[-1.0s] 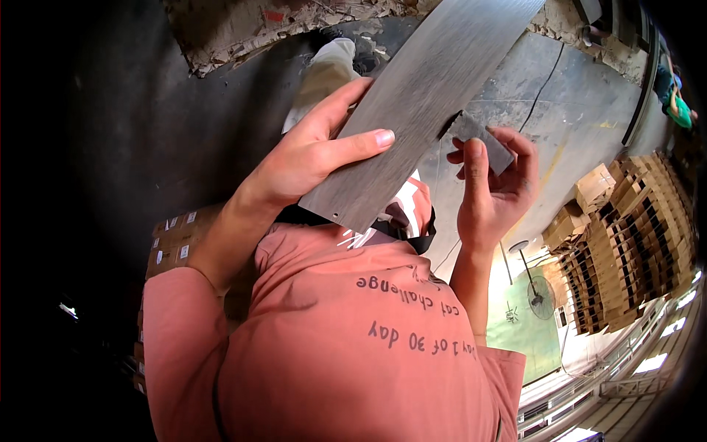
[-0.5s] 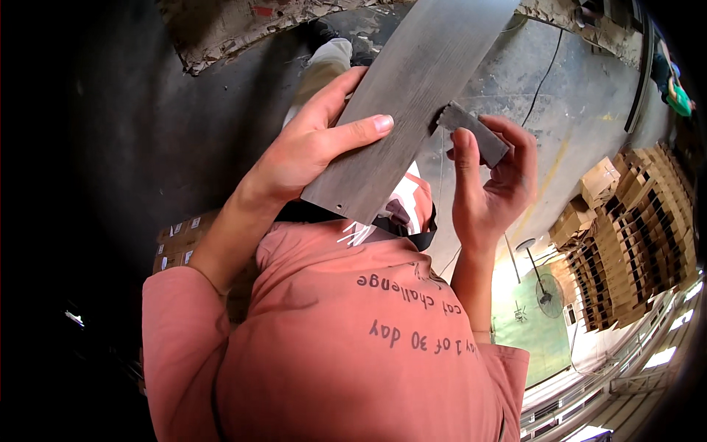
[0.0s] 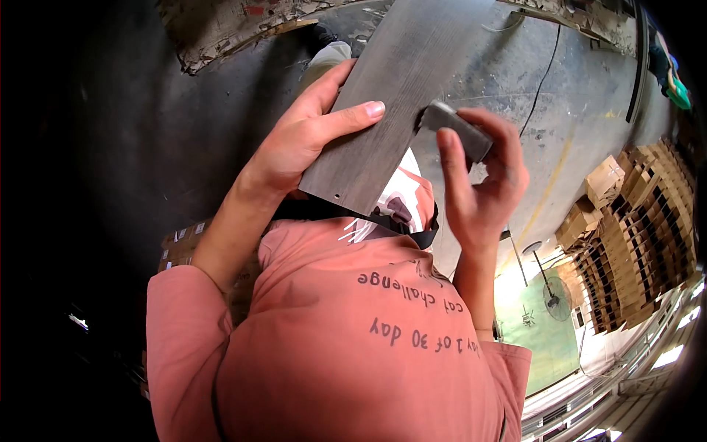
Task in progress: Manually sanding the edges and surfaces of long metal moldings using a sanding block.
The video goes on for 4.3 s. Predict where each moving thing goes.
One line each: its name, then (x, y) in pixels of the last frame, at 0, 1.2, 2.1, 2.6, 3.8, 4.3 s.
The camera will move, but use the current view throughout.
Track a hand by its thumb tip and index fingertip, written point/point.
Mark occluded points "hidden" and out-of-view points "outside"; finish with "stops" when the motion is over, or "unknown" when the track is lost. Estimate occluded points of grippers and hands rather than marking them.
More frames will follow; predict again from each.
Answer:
long gray wood-grain molding: (395, 94) (398, 107) (411, 111) (420, 98) (443, 80) (438, 68)
gray sanding block: (457, 131) (451, 215) (435, 211) (428, 190) (424, 213) (448, 181)
left hand: (382, 104)/(388, 72) (392, 112)/(398, 76) (402, 109)/(416, 79) (403, 106)/(418, 77) (416, 109)/(432, 85) (389, 88)/(419, 84)
right hand: (441, 140)/(464, 123) (434, 223)/(448, 197) (423, 232)/(449, 213) (427, 217)/(454, 191) (435, 227)/(446, 206) (446, 195)/(471, 174)

